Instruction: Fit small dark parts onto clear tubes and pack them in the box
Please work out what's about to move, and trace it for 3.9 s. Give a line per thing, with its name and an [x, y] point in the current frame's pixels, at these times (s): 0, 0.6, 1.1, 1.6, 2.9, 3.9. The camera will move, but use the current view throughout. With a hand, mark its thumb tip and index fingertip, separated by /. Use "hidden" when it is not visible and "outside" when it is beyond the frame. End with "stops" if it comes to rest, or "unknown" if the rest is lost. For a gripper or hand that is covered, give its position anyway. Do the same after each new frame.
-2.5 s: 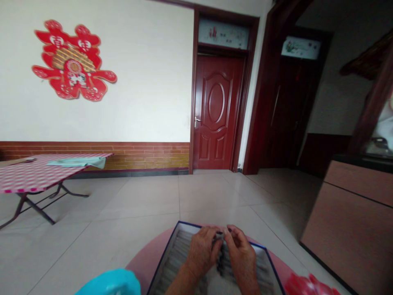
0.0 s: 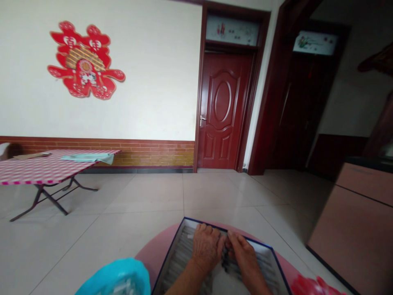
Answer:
left hand: [221, 236]/[219, 239] [221, 235]/[219, 239] [223, 236]/[223, 236] [223, 238]/[227, 236] [216, 235]/[219, 228] [215, 227]/[218, 224]
right hand: [229, 231]/[226, 236] [229, 232]/[227, 232] [260, 233]/[258, 231] unknown

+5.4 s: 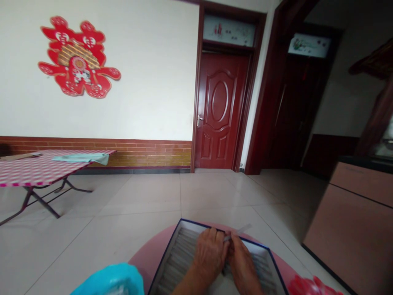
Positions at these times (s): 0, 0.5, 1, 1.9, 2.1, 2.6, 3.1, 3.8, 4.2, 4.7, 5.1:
clear plastic tube: [235, 233] [243, 232] [238, 240] [226, 230] [223, 229] hidden hidden hidden hidden hidden hidden
left hand: [225, 241]/[225, 238] [235, 244]/[236, 246] [231, 258]/[235, 260] unknown

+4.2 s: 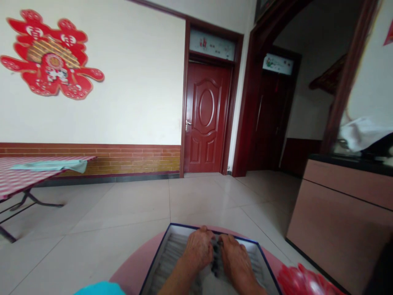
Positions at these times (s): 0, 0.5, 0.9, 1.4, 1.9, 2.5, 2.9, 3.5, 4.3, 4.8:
left hand: [208, 245]/[215, 239] [220, 247]/[224, 236] [213, 235]/[217, 231] [217, 236]/[218, 236] [219, 238]/[221, 237] [216, 235]/[217, 237] stops
right hand: [227, 248]/[219, 244] [227, 230]/[227, 225] [224, 231]/[220, 232] [224, 233]/[221, 234] [224, 233]/[220, 238] [221, 231]/[218, 240] [222, 231]/[218, 239] [224, 233]/[220, 242] [224, 232]/[219, 240] [221, 233]/[217, 235]

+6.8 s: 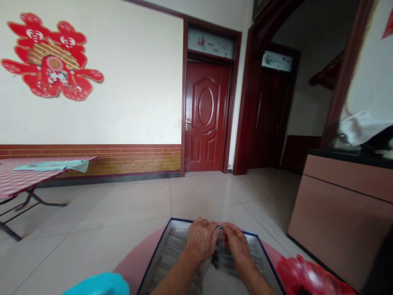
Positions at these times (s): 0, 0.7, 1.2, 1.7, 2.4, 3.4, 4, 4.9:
right hand: [223, 224]/[220, 229] [227, 223]/[224, 219] [225, 236]/[221, 229] [227, 240]/[221, 236] [228, 243]/[220, 238] unknown

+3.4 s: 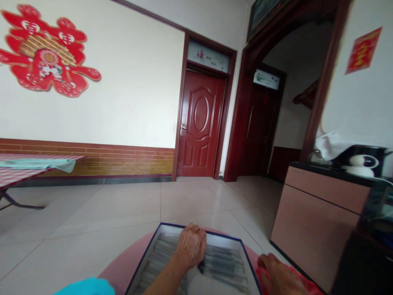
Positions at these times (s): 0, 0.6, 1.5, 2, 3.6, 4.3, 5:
thin dark insert: hidden hidden [212, 236] [207, 230] [194, 255] [204, 242] [212, 232]
left hand: [203, 237]/[204, 240] [203, 234]/[205, 234] [204, 238]/[205, 240] [200, 235]/[202, 235] [190, 224]/[194, 216] [197, 233]/[203, 219] [197, 232]/[199, 230]

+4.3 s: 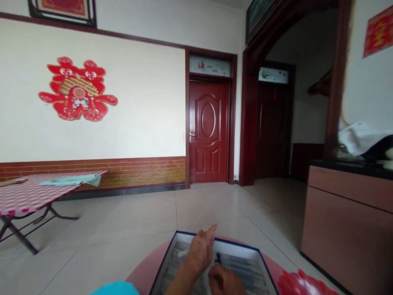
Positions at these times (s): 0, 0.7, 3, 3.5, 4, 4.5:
clear plastic tube: hidden [217, 239] [228, 247] [235, 248] [223, 244] [220, 244]
thin dark insert: [219, 251] [226, 241] hidden hidden hidden hidden
left hand: [210, 242]/[215, 227] [211, 241]/[213, 239] unknown
right hand: [216, 266]/[211, 265] [236, 230]/[232, 234] [230, 230]/[228, 231] [238, 226]/[236, 237] [225, 231]/[218, 234] [220, 234]/[214, 238]

